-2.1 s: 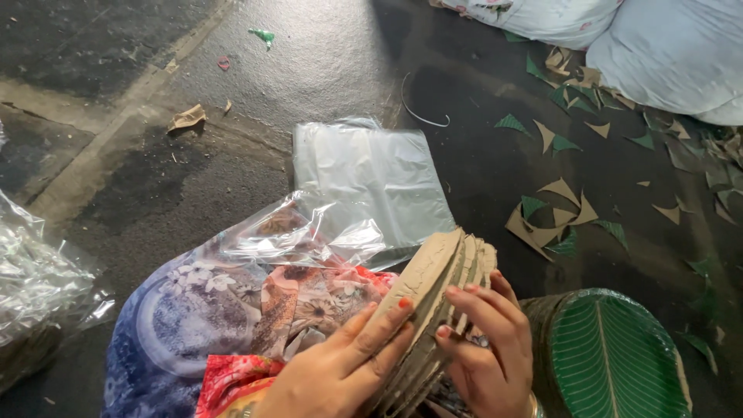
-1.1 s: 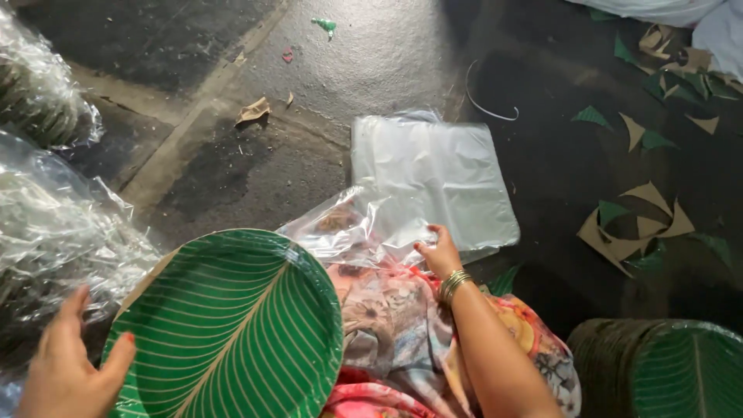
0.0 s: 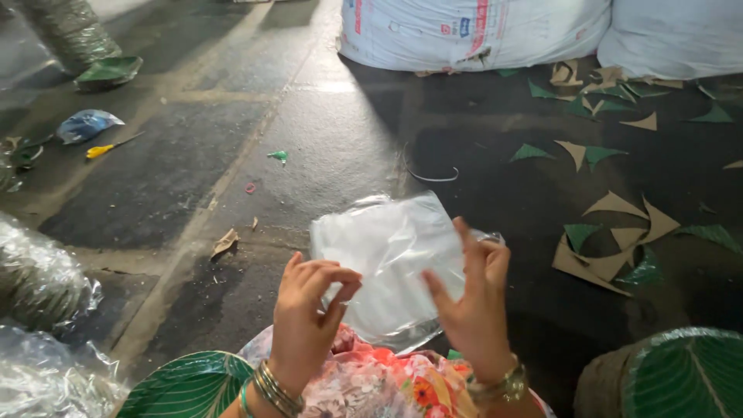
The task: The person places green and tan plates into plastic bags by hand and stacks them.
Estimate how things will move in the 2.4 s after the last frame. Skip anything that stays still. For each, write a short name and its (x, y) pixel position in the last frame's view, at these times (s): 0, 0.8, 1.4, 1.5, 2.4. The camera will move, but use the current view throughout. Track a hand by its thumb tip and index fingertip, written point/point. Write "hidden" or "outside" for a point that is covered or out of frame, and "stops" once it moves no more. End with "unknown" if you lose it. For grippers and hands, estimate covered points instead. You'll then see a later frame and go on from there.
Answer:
clear plastic bag: (392, 284) (396, 337) (381, 334) (383, 340) (220, 275)
left hand: (352, 290)/(353, 278) (383, 330)/(367, 327) (361, 298)/(360, 282) (388, 326)/(363, 276) (108, 328)/(114, 285)
right hand: (424, 275)/(459, 220) (415, 300)/(428, 288) (394, 316)/(385, 315) (400, 309)/(381, 300) (318, 262)/(285, 234)

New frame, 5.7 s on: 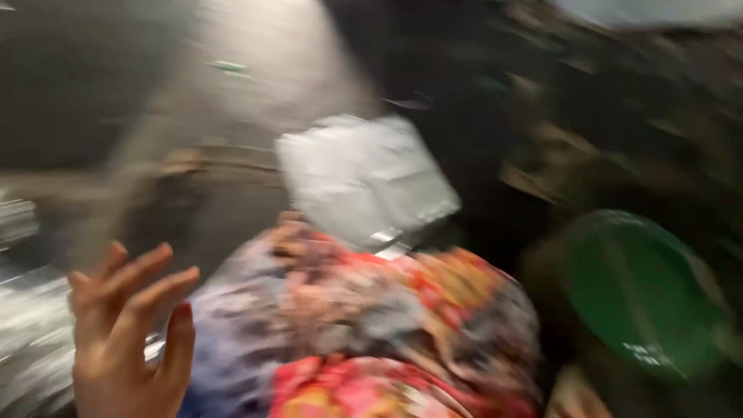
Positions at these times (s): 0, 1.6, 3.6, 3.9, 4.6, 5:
stack of green leaf-print plates: hidden (316, 302) (339, 293) (309, 299) (383, 274) (393, 288)
small bunch of green and tan plates: hidden (578, 255) (502, 305) (556, 217) hidden hidden
left hand: (180, 311)/(186, 285) (277, 323)/(249, 268) (268, 311)/(248, 248) (217, 333)/(200, 272) (311, 336)/(334, 278) (339, 354)/(355, 299)
right hand: (526, 396)/(525, 365) (599, 295)/(604, 286) (598, 300)/(615, 295) (649, 262)/(665, 259) (468, 254)/(471, 240) (423, 287)/(439, 262)

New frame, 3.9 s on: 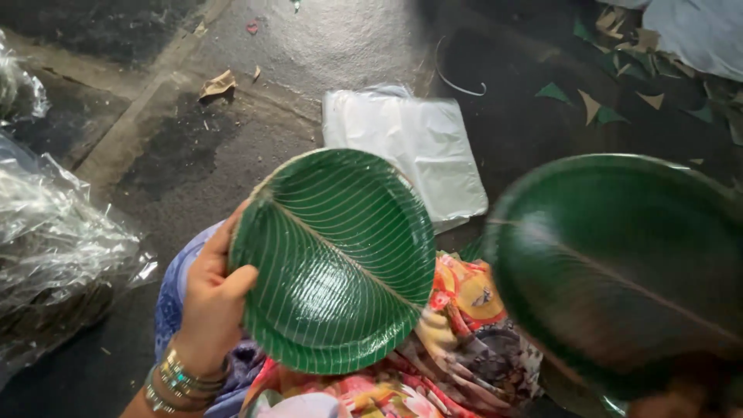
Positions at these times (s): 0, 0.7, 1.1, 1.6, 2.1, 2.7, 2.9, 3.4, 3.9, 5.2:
stack of green leaf-print plates: (334, 261) (430, 269) (438, 286) (432, 297) (432, 301) (414, 299) (337, 286) (253, 314) (207, 214) (207, 214)
left hand: (254, 274)/(253, 206) (359, 320)/(411, 273) (382, 348)/(421, 301) (385, 352)/(405, 292) (390, 361)/(406, 305) (354, 346)/(382, 277) (239, 311)/(248, 242) (169, 272)/(142, 218) (343, 148)/(346, 130) (380, 173)/(378, 174)
right hand: (712, 358)/(729, 362) (534, 287)/(543, 274) (486, 308)/(523, 295) (503, 319)/(522, 322) (500, 320)/(503, 307) (477, 311)/(493, 298) (460, 325)/(483, 287) (509, 291)/(523, 271) (379, 216)/(392, 203) (404, 200)/(394, 170)

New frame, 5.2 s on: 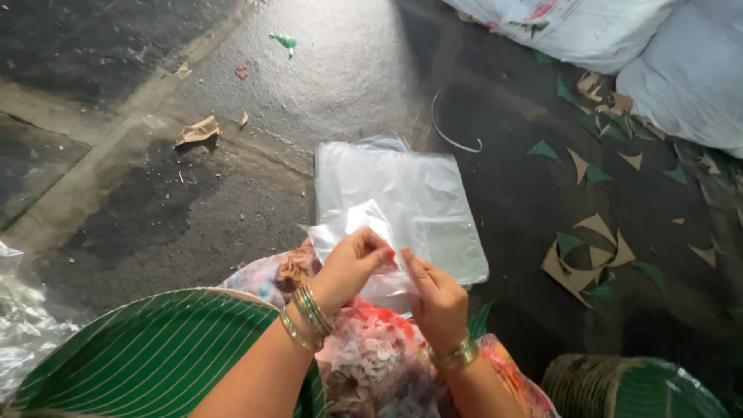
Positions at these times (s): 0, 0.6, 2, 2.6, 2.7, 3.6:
clear plastic bag: (362, 250) (388, 242) (421, 260) (415, 259) (417, 258) (478, 274)
left hand: (388, 249)/(385, 249) (350, 203)/(353, 186) (423, 273)/(416, 268) (399, 246)/(410, 227) (390, 235)/(402, 217) (389, 259)/(397, 254)
right hand: (419, 284)/(408, 252) (400, 323)/(395, 299) (477, 261)/(485, 252) (437, 275)/(453, 262) (443, 274)/(458, 263) (577, 271)/(588, 241)

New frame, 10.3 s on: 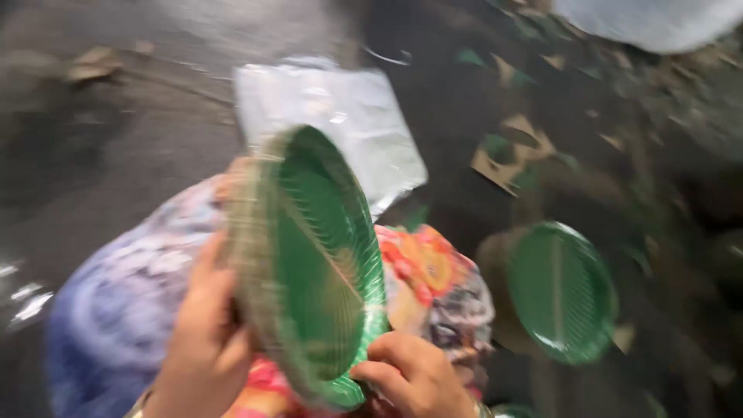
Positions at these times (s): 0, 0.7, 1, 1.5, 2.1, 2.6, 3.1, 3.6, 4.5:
stack of green leaf-print plates: (308, 265) (384, 274) (389, 275) (389, 279) (290, 269) (189, 336) (86, 306) stops
clear plastic bag: (312, 166) (312, 166) (312, 166) (312, 166) (312, 166) (312, 166) (308, 161) (292, 138) (294, 149)
left hand: (254, 316)/(265, 256) (337, 369)/(360, 309) (329, 360)/(360, 313) (327, 357)/(357, 311) (199, 337)/(175, 254) (47, 342)/outside (286, 151)/(289, 136) (310, 180)/(316, 158) (246, 117)/(249, 123)
right hand: (373, 390)/(363, 370) (413, 302)/(429, 306) (432, 297)/(448, 315) (412, 298)/(434, 296) (411, 289)/(419, 267) (443, 255)/(449, 235) (309, 209)/(321, 204) (337, 168)/(336, 172) (285, 223)/(287, 219)

